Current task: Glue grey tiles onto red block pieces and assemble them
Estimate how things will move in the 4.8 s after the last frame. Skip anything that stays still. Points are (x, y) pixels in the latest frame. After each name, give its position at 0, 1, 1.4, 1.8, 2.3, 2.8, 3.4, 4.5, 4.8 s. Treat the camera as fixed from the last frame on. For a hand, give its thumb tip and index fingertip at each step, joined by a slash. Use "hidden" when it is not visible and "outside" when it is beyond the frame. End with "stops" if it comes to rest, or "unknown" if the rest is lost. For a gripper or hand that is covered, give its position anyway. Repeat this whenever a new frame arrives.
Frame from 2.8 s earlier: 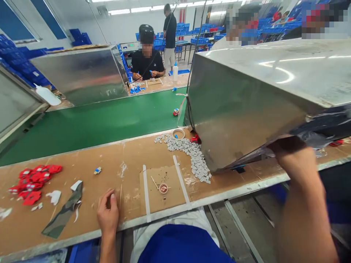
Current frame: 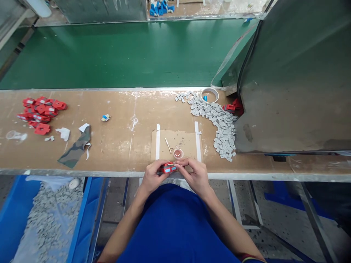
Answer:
red block piece with blue windows: (169, 169) (170, 168) (167, 167) (166, 168) (166, 168) (166, 171) (167, 172) (169, 175) (171, 178)
thin wooden glue stick: (175, 164) (184, 157) (182, 154) stops
small grey tile: hidden hidden hidden hidden hidden (200, 133) (204, 146) (174, 173) (176, 174)
left hand: (171, 171)/(171, 165) (170, 171)/(171, 164) (167, 170)/(167, 157) (167, 172)/(168, 162) (167, 171)/(168, 161) (169, 174)/(169, 163) (169, 176)/(169, 164) (170, 178)/(172, 167) (172, 180)/(174, 169)
right hand: (175, 165)/(176, 169) (189, 157)/(189, 160) (189, 151)/(189, 141) (202, 130)/(198, 128) (212, 125)/(207, 122) (207, 137)/(202, 132) (206, 146)/(203, 149) (172, 172)/(174, 174) (174, 173)/(178, 179)

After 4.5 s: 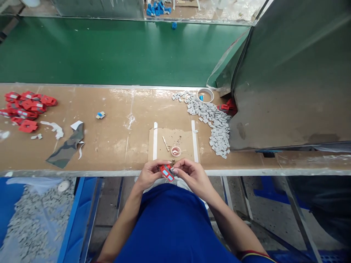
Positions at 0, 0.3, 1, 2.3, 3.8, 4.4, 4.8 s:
red block piece with blue windows: (167, 172) (169, 175) (171, 175) (174, 178) (173, 178) stops
left hand: (168, 175)/(170, 165) (170, 177)/(172, 166) (172, 178)/(175, 171) (172, 187)/(174, 178) (175, 185)/(179, 168) (174, 188)/(178, 173) (175, 188)/(178, 172)
right hand: (171, 169)/(172, 171) (172, 170)/(176, 176) (176, 173)/(177, 179) (175, 184)/(174, 175) (180, 181)/(176, 180) (177, 183)/(177, 185) (179, 178)/(179, 186)

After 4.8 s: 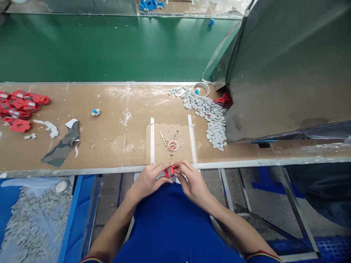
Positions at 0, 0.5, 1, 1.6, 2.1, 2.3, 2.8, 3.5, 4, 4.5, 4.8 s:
red block piece with blue windows: (169, 172) (166, 167) (165, 162) stops
thin wooden glue stick: (177, 146) (177, 146) (176, 144) (174, 145) (175, 143) (178, 144) (173, 157) (173, 159) (172, 161) stops
left hand: (173, 181)/(176, 165) (167, 174)/(168, 162) (168, 169)/(168, 157) stops
right hand: (177, 171)/(177, 178) (181, 158)/(182, 157) (177, 145)/(176, 147) (173, 148)/(169, 150) (177, 143)/(177, 146) (181, 141)/(183, 144) (178, 156)/(180, 161) (175, 158)/(176, 163) (175, 161)/(175, 165) (177, 163)/(178, 169) (174, 161)/(177, 166)

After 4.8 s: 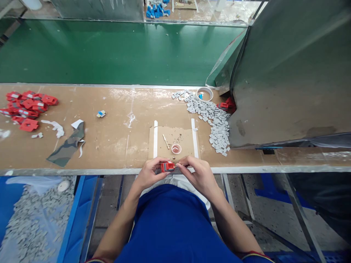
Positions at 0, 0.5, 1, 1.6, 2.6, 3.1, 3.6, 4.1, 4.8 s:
red block piece with blue windows: (167, 167) (167, 167) (149, 177) (103, 187) (148, 146) (153, 144) (165, 142) (169, 153) (165, 163)
thin wooden glue stick: (176, 166) (179, 158) (178, 150) stops
blue, yellow and grey block piece: (101, 114) (101, 114) (101, 114) (102, 118) (158, 134) (162, 135) (166, 126) (168, 134) (168, 150)
left hand: (170, 174)/(170, 162) (170, 173)/(170, 162) (148, 181)/(153, 169) (91, 194)/(106, 171) (138, 143)/(156, 131) (149, 140)/(162, 132) (161, 152)/(161, 118) (171, 166)/(166, 129) (155, 166)/(163, 145)
right hand: (178, 165)/(180, 170) (183, 156)/(184, 160) (162, 137)/(157, 130) (101, 121)/(99, 119) (160, 146)/(157, 131) (166, 142)/(158, 135) (168, 148)/(168, 118) (174, 157)/(173, 125) (153, 180)/(159, 133)

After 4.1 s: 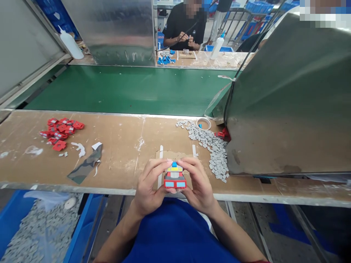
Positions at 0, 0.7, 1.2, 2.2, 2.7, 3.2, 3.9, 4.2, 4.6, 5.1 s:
red block piece with blue windows: (174, 181) (171, 189) (172, 194) (177, 211) (177, 215) (179, 184) (207, 145) (201, 134) (190, 126) (184, 120)
blue, yellow and grey block piece: (174, 167) (174, 178) (176, 185) (180, 200) (182, 204) (184, 173) (217, 138) (210, 125) (197, 119) (196, 118)
left hand: (176, 191)/(173, 164) (163, 190)/(169, 171) (163, 200)/(174, 173) (170, 214)/(176, 189) (173, 214)/(177, 186) (171, 190)/(178, 165) (200, 144)/(206, 132) (196, 134)/(202, 124) (188, 123)/(196, 116) (184, 121)/(188, 123)
right hand: (178, 184)/(177, 162) (163, 201)/(168, 165) (160, 207)/(162, 173) (162, 225)/(171, 186) (163, 235)/(171, 189) (168, 205)/(172, 160) (201, 153)/(211, 119) (195, 137)/(204, 109) (180, 122)/(189, 105) (178, 115)/(182, 108)

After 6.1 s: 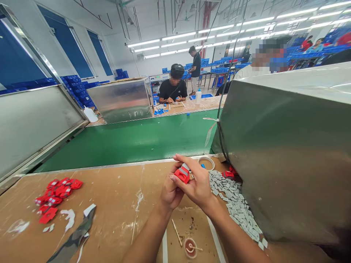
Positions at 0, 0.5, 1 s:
red block piece with blue windows: (182, 175) (185, 180) (195, 210)
blue, yellow and grey block piece: (186, 167) (189, 174) (201, 198)
left hand: (179, 175)/(184, 162) (181, 181)/(186, 164) (192, 210)/(198, 184)
right hand: (171, 174)/(173, 156) (173, 181)/(176, 159) (185, 231)/(189, 178)

